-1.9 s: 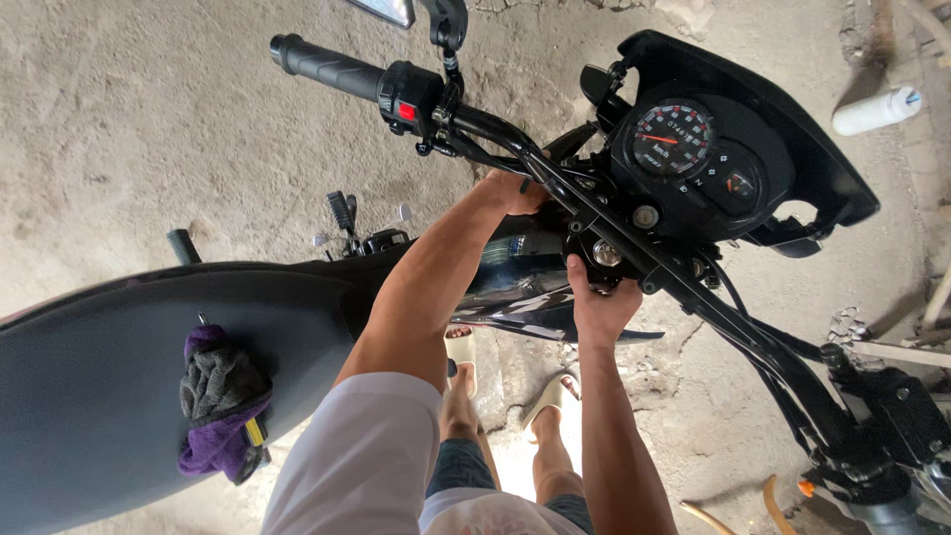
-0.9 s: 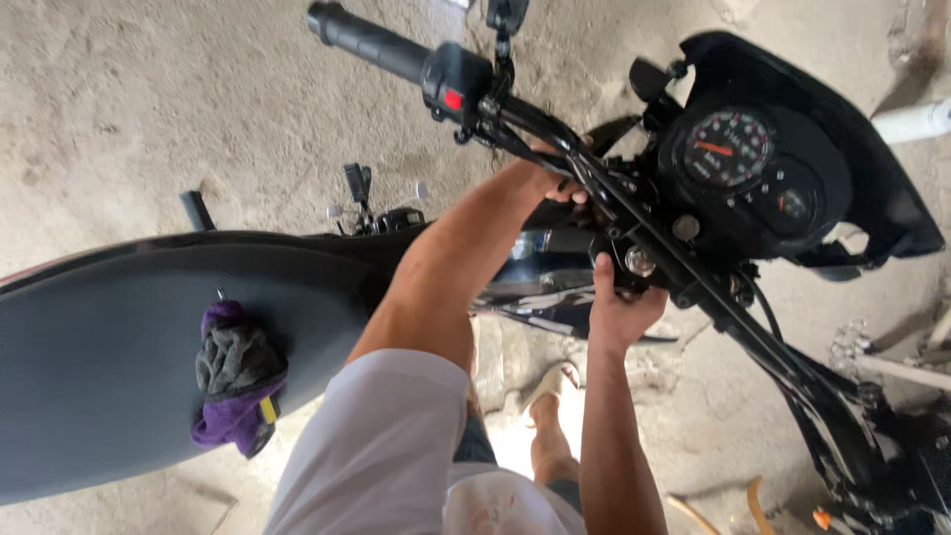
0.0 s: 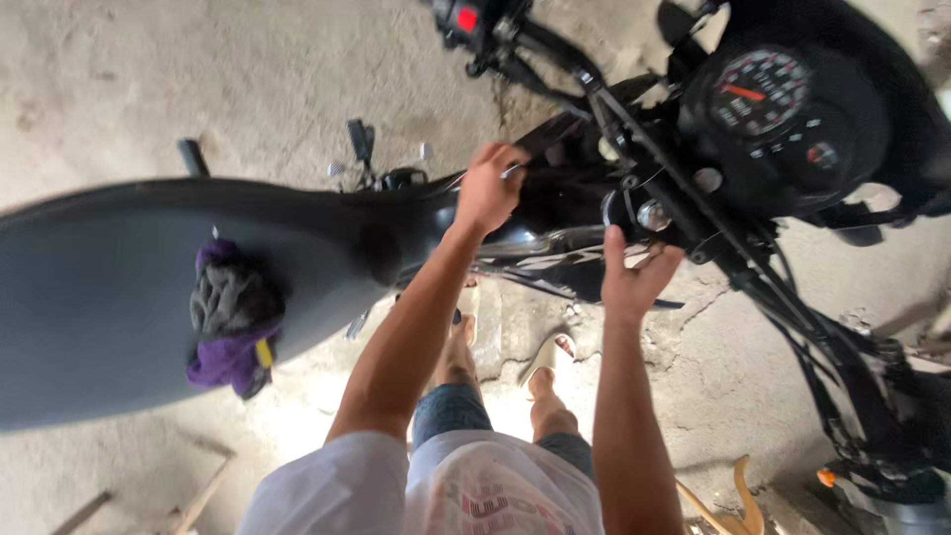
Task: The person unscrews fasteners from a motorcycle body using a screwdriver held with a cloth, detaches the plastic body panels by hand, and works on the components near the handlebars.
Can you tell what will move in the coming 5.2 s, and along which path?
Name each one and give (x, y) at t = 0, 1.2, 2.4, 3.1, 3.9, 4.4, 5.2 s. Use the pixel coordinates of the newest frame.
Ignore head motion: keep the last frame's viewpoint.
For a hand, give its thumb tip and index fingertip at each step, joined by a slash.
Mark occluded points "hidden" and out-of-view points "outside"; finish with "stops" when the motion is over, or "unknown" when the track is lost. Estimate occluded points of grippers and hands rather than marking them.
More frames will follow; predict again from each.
left hand: (519, 174)/(522, 159) (538, 285)/(506, 268) (538, 320)/(538, 312) (470, 338)/(466, 331) (471, 327)/(471, 320) (450, 329)/(447, 318) (466, 320)/(463, 311)
right hand: (614, 228)/(674, 216) (590, 280)/(614, 274) (597, 283)/(612, 270) (601, 306)/(612, 278) (626, 286)/(641, 273) (637, 287)/(652, 270) (622, 290)/(631, 272)

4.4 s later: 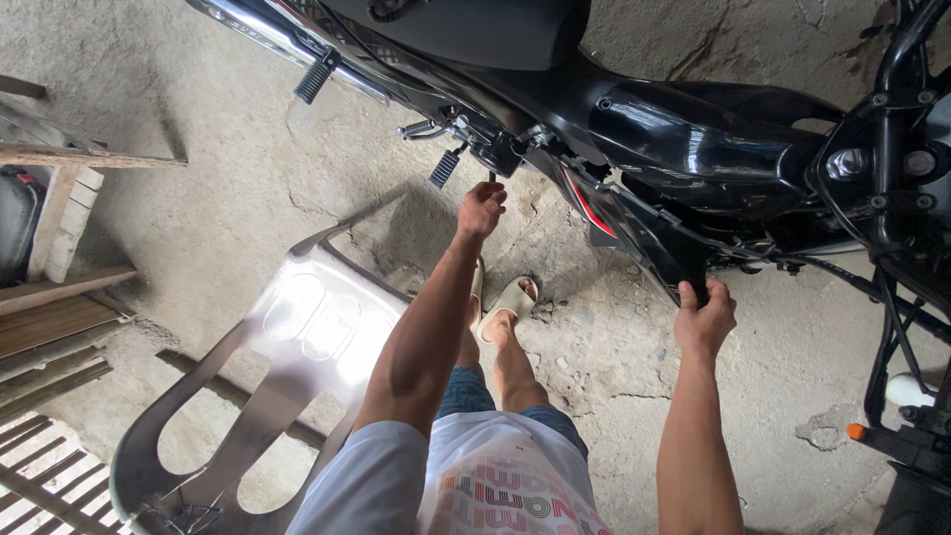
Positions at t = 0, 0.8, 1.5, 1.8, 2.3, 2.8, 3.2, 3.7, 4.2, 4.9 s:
black side fairing with red stripe: (642, 233) (636, 223) (640, 222) (637, 222) (646, 226) (649, 211) (647, 221) (634, 224) (649, 224) (649, 224)
left hand: (501, 191)/(504, 184) (515, 200)/(516, 195) (491, 245)/(492, 239) (480, 287)/(480, 278) (493, 315)/(492, 306) (508, 323)/(507, 313) (515, 313)/(514, 305) (529, 227)/(525, 217) (477, 166)/(480, 161) (501, 143)/(509, 136)
right hand: (683, 283)/(707, 282) (678, 270)/(696, 264) (690, 275)/(708, 265) (688, 272)/(707, 261) (697, 272)/(716, 257) (710, 257)/(721, 244) (698, 275)/(717, 263) (663, 277)/(682, 268) (531, 132)/(535, 127) (570, 138)/(559, 136)

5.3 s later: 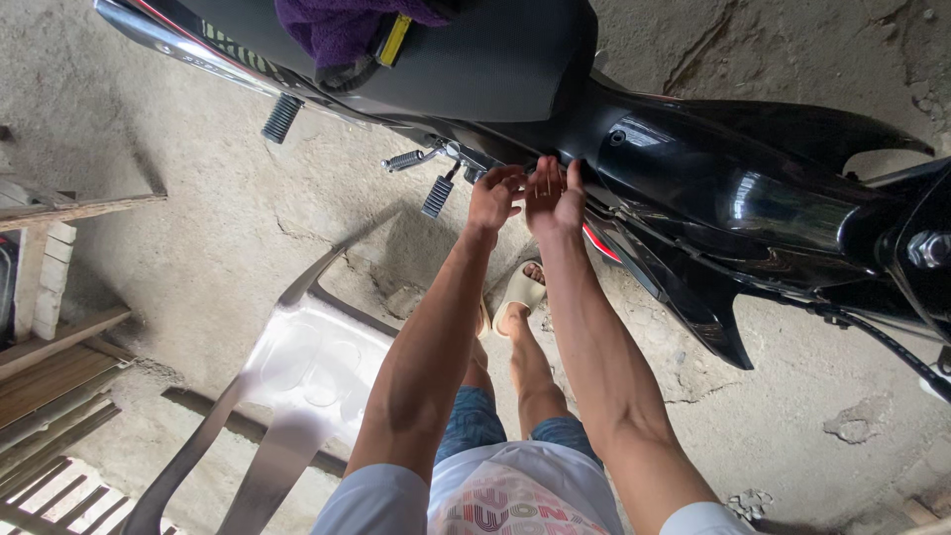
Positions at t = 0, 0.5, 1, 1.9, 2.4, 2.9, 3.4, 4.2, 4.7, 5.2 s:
left hand: (508, 186)/(520, 171) (519, 192)/(528, 180) (580, 175)/(583, 151) (606, 136)/(596, 138) (643, 102)/(592, 124) (653, 118)/(585, 127) (654, 117)/(585, 121) (795, 174)/(807, 184) (822, 178)/(839, 172) (834, 168)/(843, 167)
right hand: (576, 161)/(556, 163) (576, 174)/(552, 182) (625, 217)/(611, 216) (731, 286)/(773, 300) (840, 219)/(888, 269) (859, 228)/(884, 266) (870, 227)/(908, 262) (866, 220)/(880, 250) (856, 227)/(865, 260) (833, 238)/(869, 252)

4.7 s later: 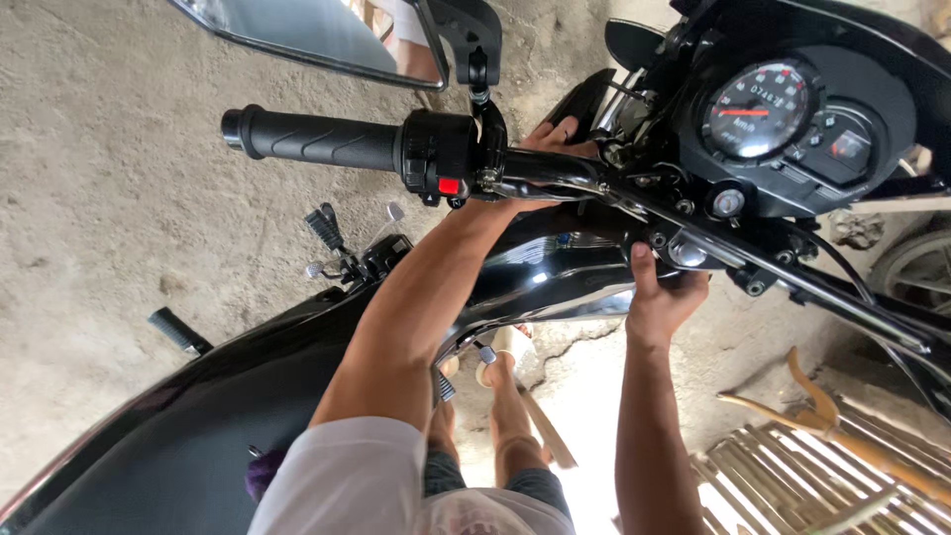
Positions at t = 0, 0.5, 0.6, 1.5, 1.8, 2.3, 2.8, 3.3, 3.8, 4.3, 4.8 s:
left hand: (587, 183)/(589, 171) (583, 175)/(586, 166) (581, 170)/(588, 163) (580, 171)/(589, 165) (574, 167)/(582, 166) (561, 182)/(571, 170) (357, 328)/(335, 279) outside outside outside outside
right hand: (640, 245)/(670, 228) (639, 281)/(664, 275) (557, 295)/(564, 270) (558, 194)/(580, 175) (556, 206)/(577, 184) (548, 212)/(566, 178) (384, 319)/(354, 270) outside outside outside outside

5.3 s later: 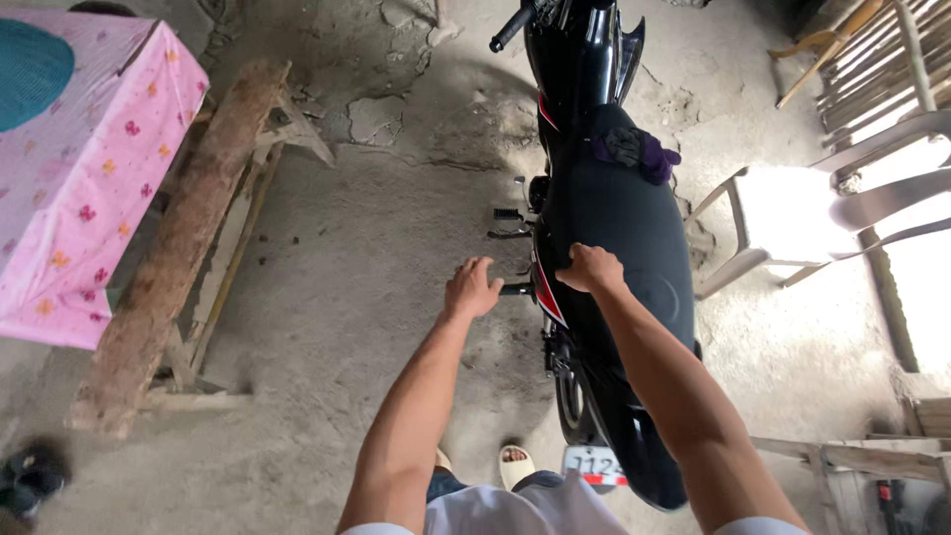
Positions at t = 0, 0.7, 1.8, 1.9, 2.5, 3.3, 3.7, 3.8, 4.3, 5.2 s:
motorcycle handlebar with speedometer: (562, 4) (562, 4) outside outside outside stops
left hand: (500, 281)/(488, 260) (454, 119)/(458, 102) (480, 24)/(484, 27) (490, 26)/(495, 30) (573, 48)/(573, 48) (579, 45)/(578, 48) (581, 43)/(577, 47) (582, 44)/(584, 40) (587, 58)/(586, 60) (580, 36)/(581, 38)
right hand: (559, 280)/(572, 257) (477, 140)/(501, 134) outside outside (582, 22)/(586, 22) outside (595, 10)/(603, 10) (595, 8)/(604, 8) (600, 13)/(611, 12) (592, 18)/(607, 14)

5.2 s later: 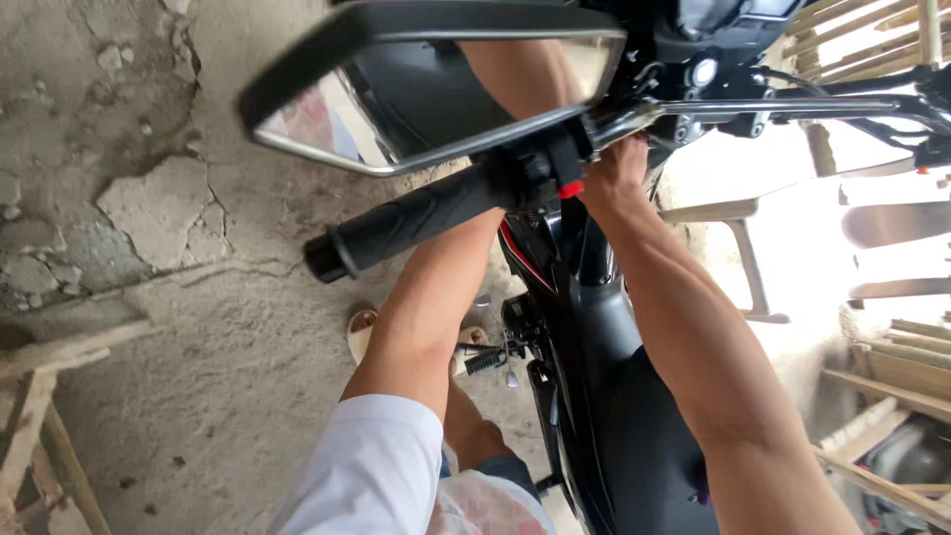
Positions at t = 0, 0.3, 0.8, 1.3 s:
left hand: (550, 158)/(546, 146) (564, 148)/(558, 134) (564, 157)/(558, 139) (560, 148)/(561, 129)
right hand: (575, 135)/(596, 110) (578, 125)/(584, 107) (569, 154)/(574, 132) (577, 140)/(576, 131)

